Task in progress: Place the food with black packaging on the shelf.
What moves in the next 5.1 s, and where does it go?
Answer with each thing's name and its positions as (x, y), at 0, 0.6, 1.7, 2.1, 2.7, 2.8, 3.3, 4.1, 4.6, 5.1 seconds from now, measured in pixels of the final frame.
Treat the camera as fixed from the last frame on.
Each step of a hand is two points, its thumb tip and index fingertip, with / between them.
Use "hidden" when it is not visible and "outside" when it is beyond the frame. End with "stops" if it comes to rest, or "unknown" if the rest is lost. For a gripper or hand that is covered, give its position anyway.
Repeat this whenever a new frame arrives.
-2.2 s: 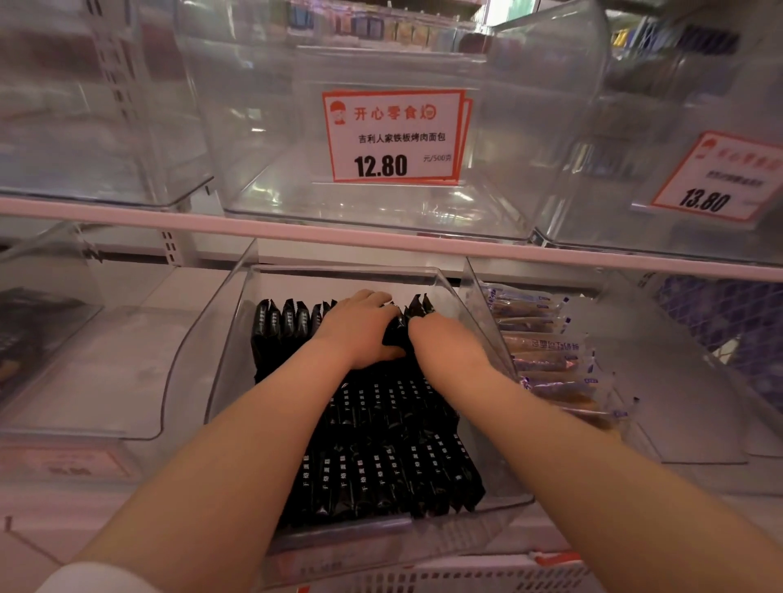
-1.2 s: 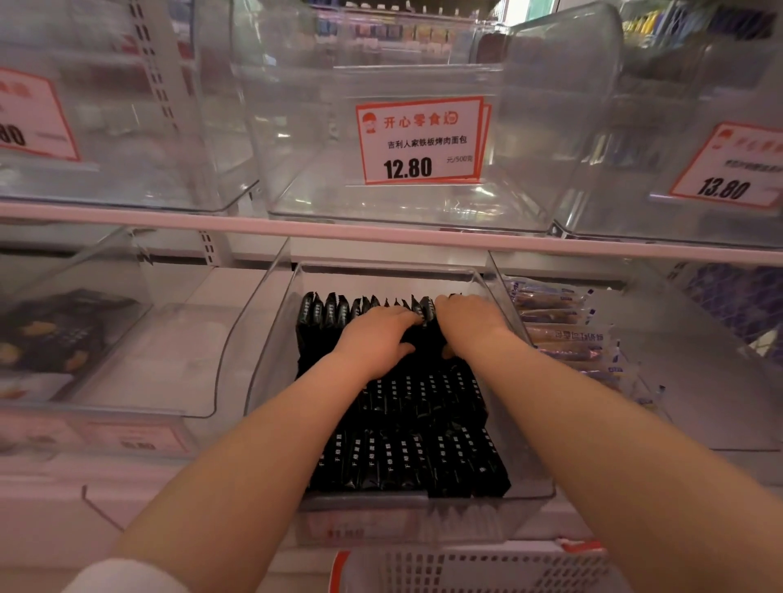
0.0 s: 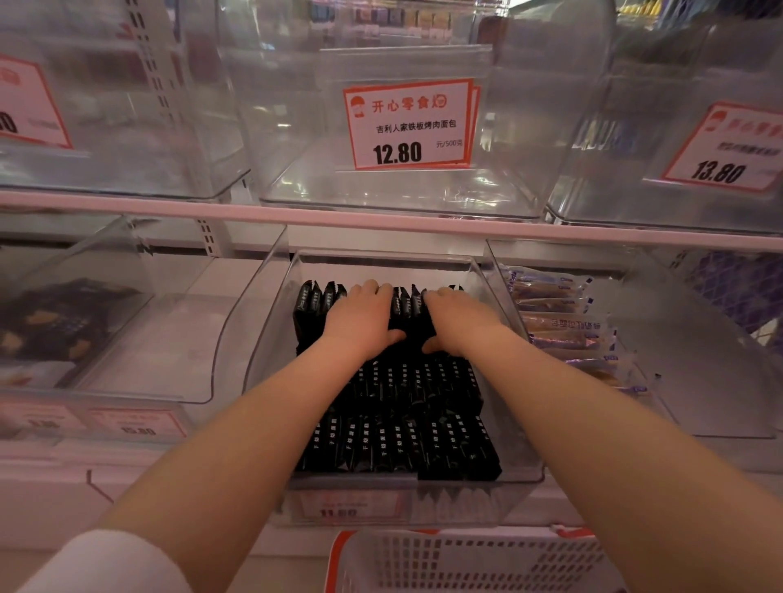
left hand: (405, 326)/(387, 287) (372, 325)/(368, 287) (421, 334)/(424, 297) (392, 341)/(387, 286) (347, 324)/(357, 281) (357, 333)/(363, 284) (372, 324)/(371, 275) (427, 328)/(423, 290) (408, 360)/(407, 324) (417, 469)/(412, 407)
right hand: (422, 346)/(427, 305) (451, 333)/(443, 291) (455, 312)/(447, 303) (444, 333)/(441, 303) (403, 341)/(399, 297) (405, 327)/(399, 300) (404, 334)/(394, 292) (453, 304)/(444, 300) (433, 347)/(423, 318) (447, 432)/(441, 415)

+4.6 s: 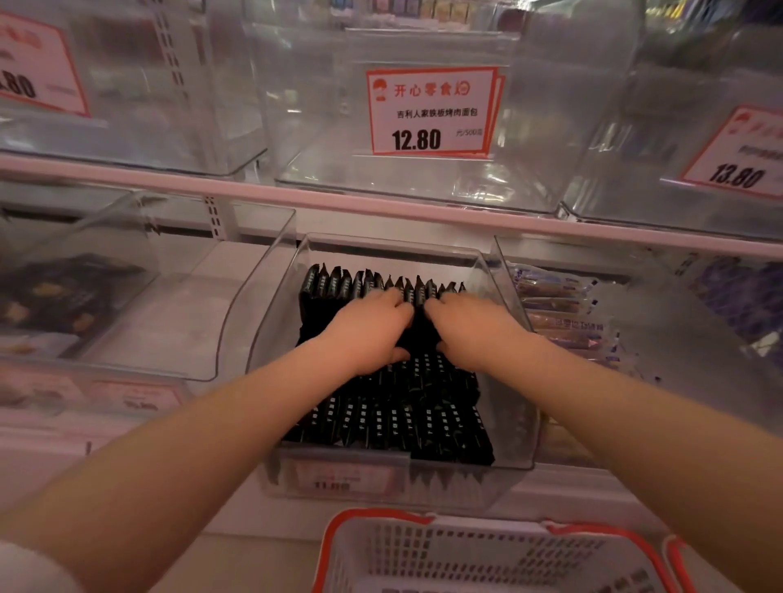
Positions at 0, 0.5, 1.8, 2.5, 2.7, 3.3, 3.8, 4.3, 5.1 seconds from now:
clear plastic bin of black snack packets: (391, 367) (391, 367) (391, 367) (391, 367) (391, 367) (391, 367) (387, 379) (410, 348) (415, 349)
left hand: (411, 350)/(411, 315) (415, 458)/(412, 397) (290, 439)/(301, 392) (302, 431)/(316, 390) (297, 411)/(322, 379) (421, 444)/(425, 400) (395, 455)/(391, 445) (399, 396)/(376, 382) (414, 370)/(389, 398)
right hand: (436, 339)/(428, 310) (446, 423)/(441, 406) (350, 435)/(347, 400) (328, 433)/(326, 393) (415, 402)/(399, 367) (434, 455)/(445, 432) (431, 463)/(435, 450) (465, 396)/(474, 392) (456, 392)/(469, 415)

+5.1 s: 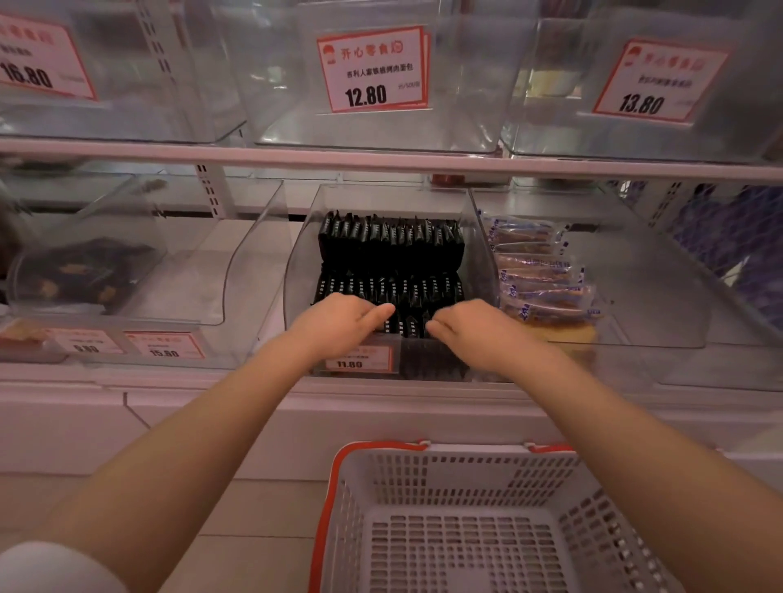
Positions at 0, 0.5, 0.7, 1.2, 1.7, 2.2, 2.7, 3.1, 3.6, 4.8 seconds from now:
left hand: (392, 306)/(375, 334) (382, 343)/(388, 320) (392, 336)/(388, 309) (402, 344)/(397, 317) (324, 336)/(333, 310) (317, 324)/(335, 303) (345, 315)/(356, 320) (397, 293)/(401, 292) (519, 280)/(520, 287) (494, 300)/(482, 289)
right hand: (429, 322)/(442, 341) (430, 360)/(422, 333) (427, 347)/(425, 316) (453, 325)/(439, 317) (405, 349)/(402, 319) (376, 340)/(360, 319) (423, 349)/(416, 318) (424, 293)/(418, 281) (597, 298)/(591, 302) (525, 328)/(518, 327)

